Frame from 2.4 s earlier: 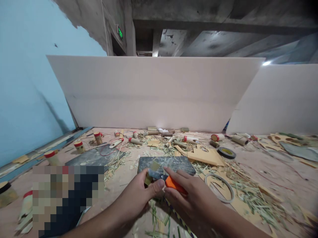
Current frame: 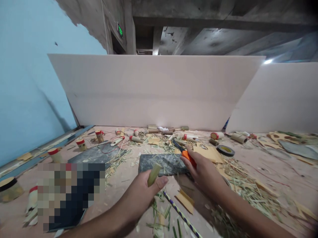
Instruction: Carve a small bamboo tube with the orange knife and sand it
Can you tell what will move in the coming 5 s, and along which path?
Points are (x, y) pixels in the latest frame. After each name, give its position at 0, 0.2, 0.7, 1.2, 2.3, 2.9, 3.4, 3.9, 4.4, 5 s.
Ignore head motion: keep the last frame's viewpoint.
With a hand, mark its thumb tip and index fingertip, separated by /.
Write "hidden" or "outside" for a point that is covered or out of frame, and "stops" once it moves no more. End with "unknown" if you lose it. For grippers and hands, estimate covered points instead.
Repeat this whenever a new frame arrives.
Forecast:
orange utility knife: (188, 157) (190, 160) (197, 163) (199, 155) (172, 186) (187, 162) (201, 161) (226, 177) stops
small green bamboo tube: (154, 175) (153, 168) (160, 176) (155, 171) (153, 169) (150, 170) (161, 175) (161, 178) (175, 164) (183, 155)
left hand: (167, 176)/(161, 185) (158, 165)/(158, 177) (171, 182)/(165, 182) (166, 179)/(160, 178) (170, 184)/(168, 179) (162, 170)/(151, 179) (165, 179)/(164, 183) (164, 177)/(170, 175) (162, 173)/(162, 186) (149, 174)/(147, 155)
right hand: (182, 159)/(181, 152) (188, 159)/(188, 161) (194, 163)/(194, 156) (198, 159)/(197, 158) (171, 192)/(161, 173) (183, 161)/(181, 155) (202, 168)/(198, 156) (171, 186)/(161, 165) (177, 175)/(174, 150) (181, 159)/(181, 144)

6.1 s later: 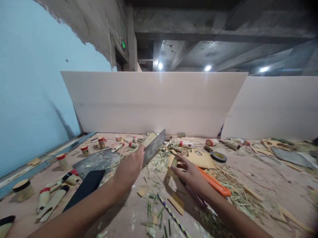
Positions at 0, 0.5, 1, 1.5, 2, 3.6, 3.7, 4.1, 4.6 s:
small green bamboo tube: (174, 163) (168, 164) (164, 171) (167, 172) hidden (147, 198) (151, 179) (145, 205) (153, 177)
dark sandpaper sheet: (153, 145) (162, 156) (154, 160) (145, 128) (145, 130) (141, 190) (144, 191) (140, 188) (144, 196)
left hand: (142, 153)/(142, 151) (159, 170)/(159, 166) (161, 153)/(158, 148) (148, 150)/(147, 144) (151, 148)/(149, 142) (139, 225)/(144, 176) stops
right hand: (172, 164)/(173, 154) (170, 163)/(167, 157) (166, 171)/(162, 163) (166, 169)/(162, 166) (167, 168)/(164, 167) (148, 206)/(142, 193) (149, 194)/(144, 187) (148, 211)/(139, 198) (153, 183)/(150, 175)

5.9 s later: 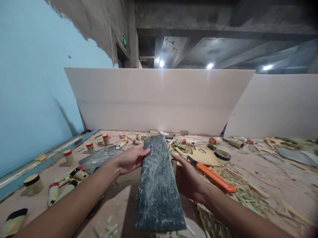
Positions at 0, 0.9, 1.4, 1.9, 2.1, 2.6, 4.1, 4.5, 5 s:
small green bamboo tube: (174, 167) (171, 171) (167, 187) (159, 182) (159, 177) (162, 173) (159, 180) (160, 181) (163, 182)
dark sandpaper sheet: (158, 182) (153, 194) (151, 191) (149, 192) (149, 192) (150, 192) (149, 187) stops
left hand: (154, 149)/(156, 149) (154, 213)/(152, 176) (150, 209)/(153, 174) (150, 209)/(152, 174) (150, 209)/(152, 174) (150, 209)/(152, 174) (153, 188)/(158, 186) (151, 184)/(157, 184) (152, 185)/(158, 182)
right hand: (171, 154)/(174, 173) (167, 171)/(170, 176) (163, 198)/(162, 179) (158, 192)/(154, 186) (157, 190)/(153, 184) (156, 194)/(153, 188) (159, 196)/(159, 169) (160, 193)/(161, 176) (160, 185)/(164, 181)

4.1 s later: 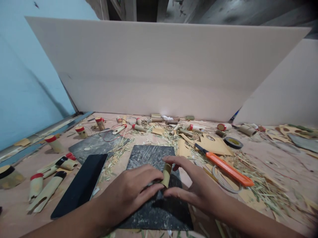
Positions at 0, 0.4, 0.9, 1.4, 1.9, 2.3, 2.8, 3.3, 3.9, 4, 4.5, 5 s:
small green bamboo tube: (166, 175) (167, 176) (172, 179) (171, 183) (173, 178) (171, 182) (173, 170) (171, 183) (163, 181) (170, 159) (170, 164) (164, 184)
dark sandpaper sheet: (154, 185) (154, 185) (154, 185) (154, 185) (154, 185) (154, 185) (153, 184) (154, 184) (154, 180) (154, 178) (155, 179) (152, 178)
left hand: (160, 187)/(166, 184) (157, 181)/(164, 182) (158, 183)/(166, 179) (156, 180)/(162, 180) (157, 181)/(163, 178) (155, 179)/(161, 177) (157, 189)/(156, 173) (153, 205)/(156, 167) (151, 210)/(153, 164) (151, 211)/(152, 162) (149, 210)/(152, 161) (148, 212)/(154, 163)
right hand: (167, 194)/(165, 161) (167, 192)/(168, 170) (168, 182)/(171, 175) (167, 184)/(171, 181) (166, 184)/(172, 179) (163, 194)/(161, 174) (169, 179)/(166, 159) (172, 200)/(161, 175) (165, 183)/(157, 165) (166, 175)/(159, 160) (167, 180)/(158, 168) (167, 183)/(158, 174)

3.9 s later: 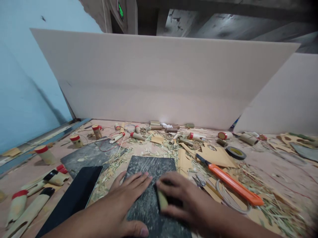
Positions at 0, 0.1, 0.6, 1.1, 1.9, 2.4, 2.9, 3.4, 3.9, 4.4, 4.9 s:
small green bamboo tube: (162, 198) (169, 172) (170, 178) (163, 203) (168, 184) (162, 196) (162, 203) (169, 181) (169, 180) (168, 185) (171, 186)
dark sandpaper sheet: (153, 197) (152, 196) (153, 196) (150, 195) (152, 197) (152, 203) (152, 199) (154, 200) (154, 201) stops
left hand: (149, 236)/(151, 177) (148, 237)/(150, 176) (146, 237)/(150, 175) outside/(152, 177) (151, 235)/(154, 176) (159, 200)/(164, 194) (161, 231)/(154, 175) outside/(155, 176) outside/(155, 176) (163, 201)/(158, 186) (157, 193)/(159, 190)
right hand: (164, 201)/(156, 179) (165, 191)/(158, 174) (167, 197)/(157, 182) (166, 201)/(156, 190) (178, 181)/(166, 180) (171, 198)/(161, 188) (165, 213)/(157, 189) (164, 204)/(158, 189) (170, 181)/(165, 170) (174, 166)/(165, 183) (172, 184)/(167, 191)

